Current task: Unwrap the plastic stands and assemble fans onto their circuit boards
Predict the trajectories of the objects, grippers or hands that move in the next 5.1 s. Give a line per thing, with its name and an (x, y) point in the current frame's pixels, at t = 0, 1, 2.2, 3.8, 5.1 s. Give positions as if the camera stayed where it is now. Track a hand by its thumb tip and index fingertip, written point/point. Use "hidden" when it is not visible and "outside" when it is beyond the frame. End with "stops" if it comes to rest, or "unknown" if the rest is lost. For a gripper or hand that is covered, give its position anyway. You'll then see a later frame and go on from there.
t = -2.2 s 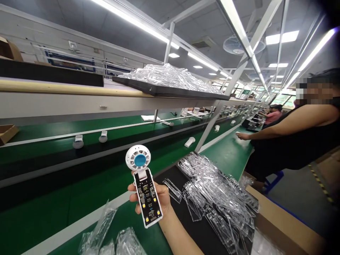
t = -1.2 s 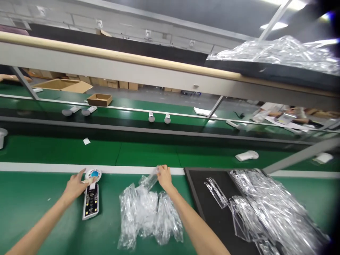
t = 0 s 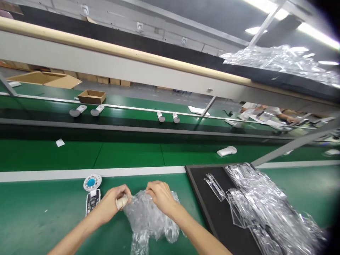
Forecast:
large bunch of clear plastic wrap: (144, 216) (141, 220) (149, 214) hidden (167, 214)
small clear plastic wrap: (171, 223) (171, 223) (171, 223) (171, 223) (193, 206)
left hand: (129, 200)/(128, 202) (113, 223)/(117, 231) (147, 187)/(150, 189) unknown
right hand: (150, 192)/(147, 196) (153, 196)/(149, 202) (167, 194)/(163, 200) (165, 219)/(167, 192) (194, 196)/(193, 197)

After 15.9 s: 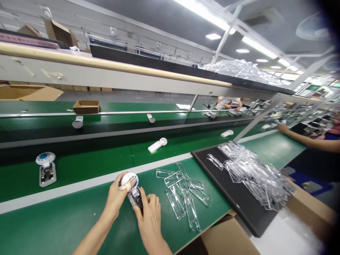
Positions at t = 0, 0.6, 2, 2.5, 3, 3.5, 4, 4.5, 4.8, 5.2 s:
white handheld fan with exposed circuit board: (133, 192) (136, 189) hidden (90, 151) (90, 151) (90, 151) hidden hidden hidden hidden
white handheld fan with exposed circuit board: (157, 145) (157, 145) (133, 148) (140, 151) (160, 158) (153, 169) (137, 165) (104, 151) (95, 156) (95, 156)
clear plastic stand: (136, 199) (148, 192) hidden (91, 156) (91, 156) (91, 156) hidden hidden hidden hidden
clear plastic stand: hidden hidden hidden (163, 169) (170, 163) (172, 169) (153, 166) (115, 152) (106, 154) (106, 154)
left hand: (135, 178)/(129, 173) (144, 185)/(139, 181) (147, 148)/(144, 142) (139, 138)/(140, 137) (152, 148)/(153, 148) (159, 163)/(153, 161) (139, 157)/(136, 158) (124, 161)/(122, 158) (147, 174)/(145, 174) (141, 175)/(140, 177)
right hand: (138, 206)/(141, 189) (151, 189)/(147, 181) unknown

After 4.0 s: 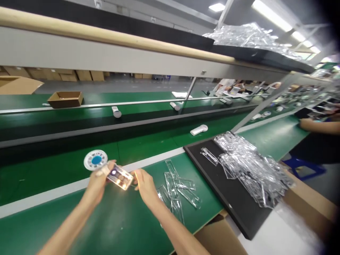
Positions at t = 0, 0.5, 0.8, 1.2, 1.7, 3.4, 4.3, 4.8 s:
white handheld fan with exposed circuit board: (110, 171) (74, 154) (64, 160) (64, 160) (64, 160) hidden hidden hidden
white handheld fan with exposed circuit board: (199, 130) (199, 130) (199, 130) (199, 130) (199, 130) (196, 131) (197, 154) (190, 154)
clear plastic stand: (120, 177) (80, 157) (66, 162) (66, 162) hidden hidden hidden hidden
clear plastic stand: hidden hidden hidden hidden hidden (236, 134) (228, 156) (207, 154)
clear plastic stand: (134, 180) (134, 180) (135, 182) (130, 181) (146, 175) hidden hidden hidden
bunch of clear plastic stands: (177, 190) (177, 190) (167, 195) (171, 197) (182, 185) hidden (200, 176) (200, 176)
left hand: (111, 162)/(111, 162) (99, 164)/(99, 160) (129, 177)/(127, 176) (121, 178)/(121, 179) (138, 175)/(135, 179) (181, 124)/(175, 124) (176, 152)/(170, 154) (169, 157)/(162, 157)
right hand: (143, 170)/(138, 179) (176, 217)/(176, 210) (174, 204)/(172, 201) (178, 203)/(173, 199) (174, 195)/(165, 179) (202, 155)/(196, 148) (178, 166)/(175, 153) (178, 156)/(172, 166)

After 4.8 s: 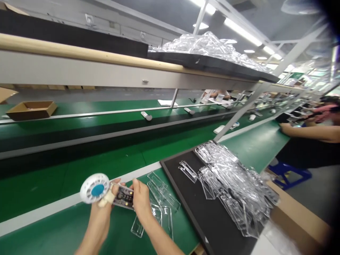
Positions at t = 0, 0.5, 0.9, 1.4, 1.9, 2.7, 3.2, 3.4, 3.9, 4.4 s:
white handheld fan with exposed circuit board: (109, 193) (85, 160) (58, 173) (58, 173) (58, 173) (58, 173) hidden hidden hidden hidden
clear plastic stand: (123, 196) (90, 166) (61, 179) (61, 179) (61, 179) (61, 179) hidden hidden hidden hidden
bunch of clear plastic stands: (158, 209) (158, 209) (154, 216) (149, 219) (154, 215) (145, 233) (185, 223) (184, 200) (167, 194) (188, 220)
small bunch of clear plastic stands: hidden (162, 192) (162, 192) (162, 192) (162, 192) (162, 192) (158, 198) (156, 200) (152, 202) (154, 206)
left hand: (119, 183)/(118, 181) (91, 162)/(85, 160) (139, 202)/(143, 200) (127, 227)/(128, 236) (144, 215)/(141, 213) (148, 250)/(151, 229) (153, 185)/(161, 176) (155, 186)/(162, 181) (142, 190)/(152, 184) (149, 201)/(154, 194)
right hand: (136, 178)/(129, 192) (170, 237)/(172, 219) (172, 232)/(172, 229) (168, 224)/(164, 218) (165, 229)/(163, 235) (148, 219)/(147, 215) (178, 224)/(176, 214) (179, 210)/(176, 200) (172, 206)/(166, 194) (181, 212)/(178, 210)

